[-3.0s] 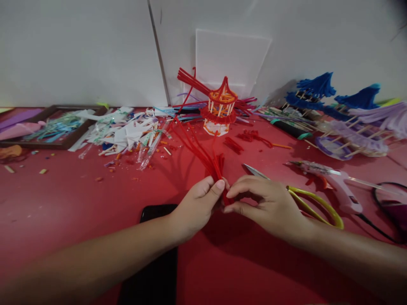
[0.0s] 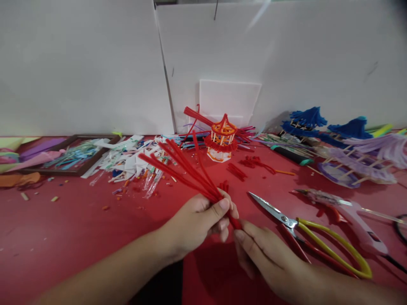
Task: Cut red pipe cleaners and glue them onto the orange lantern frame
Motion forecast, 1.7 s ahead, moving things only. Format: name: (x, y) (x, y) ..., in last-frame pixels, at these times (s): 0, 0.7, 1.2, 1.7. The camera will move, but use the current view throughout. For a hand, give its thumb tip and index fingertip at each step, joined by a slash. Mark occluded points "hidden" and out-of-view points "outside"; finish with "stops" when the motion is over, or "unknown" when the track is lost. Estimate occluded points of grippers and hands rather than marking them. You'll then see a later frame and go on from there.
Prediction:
bundle of long red pipe cleaners: (198, 180) (218, 175) (232, 165) (224, 170)
left hand: (235, 199)/(234, 218) (229, 200)/(231, 202) (241, 208)/(243, 224) (242, 210)/(255, 199)
right hand: (235, 232)/(243, 260) (239, 218)/(247, 241) (236, 238)/(235, 248) (235, 231)/(235, 247)

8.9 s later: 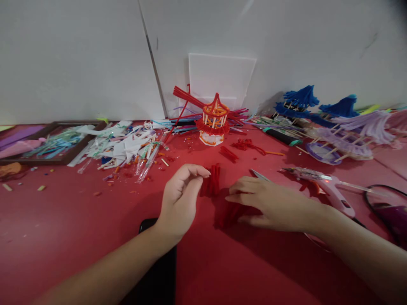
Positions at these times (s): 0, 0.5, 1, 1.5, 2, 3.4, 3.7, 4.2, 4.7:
bundle of long red pipe cleaners: (228, 213) (225, 220) (225, 215) (227, 210) (234, 186) (243, 194) (235, 190) (226, 202) (209, 175)
left hand: (199, 176)/(205, 175) (200, 173)/(202, 169) (221, 190)/(224, 206) (242, 216)/(237, 219) (242, 210)/(243, 217) (226, 212)/(229, 189) (225, 209)/(231, 188) (232, 207)/(236, 211) (223, 182)/(218, 184)
right hand: (241, 220)/(226, 204) (234, 211)/(236, 215) (236, 212)/(235, 217) (237, 208)/(223, 202) (231, 189)/(238, 205) (232, 200)/(225, 207) (234, 199)/(225, 205) (229, 210)/(230, 222) (235, 199)/(242, 214)

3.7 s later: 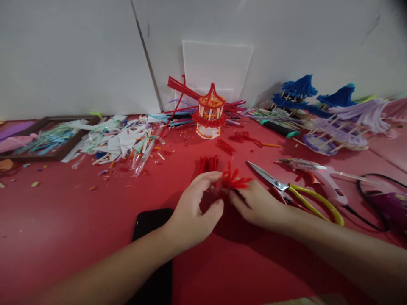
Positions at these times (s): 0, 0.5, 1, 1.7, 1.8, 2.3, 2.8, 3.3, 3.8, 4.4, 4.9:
bundle of long red pipe cleaners: (230, 181) (221, 193) (204, 167) (206, 171) (207, 172) (208, 173) (207, 171) (175, 146) (186, 152) (194, 159) (196, 160)
single short red pipe cleaner piece: hidden hidden hidden hidden hidden hidden hidden hidden hidden (221, 170) (225, 160)
left hand: (220, 200)/(226, 180) (226, 197)/(230, 201) (217, 172)/(212, 176) (217, 170)/(222, 181) (218, 173)/(224, 183) (224, 177)/(228, 189) (225, 178)/(228, 190) (195, 153)/(196, 161) (199, 160)/(201, 165) (208, 166)/(211, 173) (212, 170)/(213, 178)
right hand: (229, 190)/(221, 197) (224, 201)/(225, 213) (229, 190)/(236, 204) (228, 203)/(221, 194) (232, 201)/(220, 196) (231, 209)/(225, 201) (230, 212)/(221, 209) (232, 175)/(225, 175) (217, 179)/(214, 179) (225, 176)/(220, 171) (224, 172)/(223, 165)

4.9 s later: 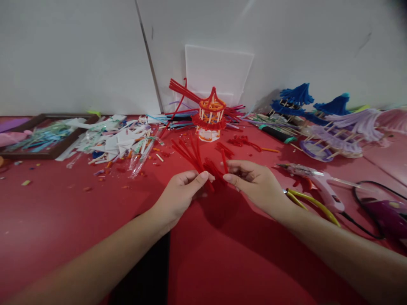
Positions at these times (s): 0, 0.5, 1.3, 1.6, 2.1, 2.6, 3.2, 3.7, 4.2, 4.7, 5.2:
bundle of long red pipe cleaners: (196, 162) (202, 167) (200, 165) (201, 166) (204, 168) (206, 171) (205, 170) (210, 168) (209, 161) (209, 163) (212, 168)
single short red pipe cleaner piece: (225, 163) (215, 176) hidden hidden hidden hidden hidden hidden hidden hidden hidden
left hand: (212, 173)/(213, 181) (219, 180)/(213, 196) (215, 178)/(213, 189) (214, 177)/(212, 186) (218, 180)/(216, 187) (220, 185)/(215, 194) (218, 187)/(213, 201) (222, 188)/(215, 208) (210, 177)/(204, 170) (217, 177)/(208, 174) (220, 182)/(222, 157)
right hand: (224, 175)/(222, 168) (219, 189)/(218, 188) (222, 194)/(211, 188) (221, 203)/(210, 192) (224, 202)/(211, 193) (221, 202)/(215, 197) (216, 199)/(214, 219) (215, 196)/(217, 217) (218, 185)/(228, 207) (217, 196)/(229, 218) (215, 201)/(229, 222)

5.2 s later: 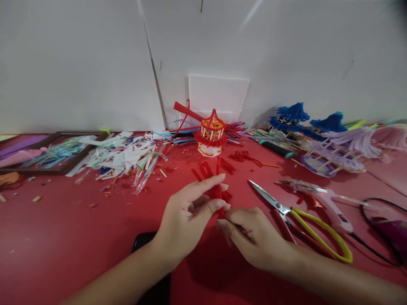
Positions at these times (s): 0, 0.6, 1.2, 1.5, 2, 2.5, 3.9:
left hand: (223, 201)/(225, 177) (222, 201)/(226, 182) (221, 198)/(211, 160) (218, 195)/(225, 193) (223, 198)/(235, 208) (220, 192)/(235, 191) (218, 197)/(235, 187)
right hand: (219, 221)/(233, 243) (216, 222)/(233, 244) (220, 213)/(232, 242) (218, 216)/(231, 238) (218, 223)/(228, 246) (218, 219)/(230, 246) (216, 218)/(229, 243)

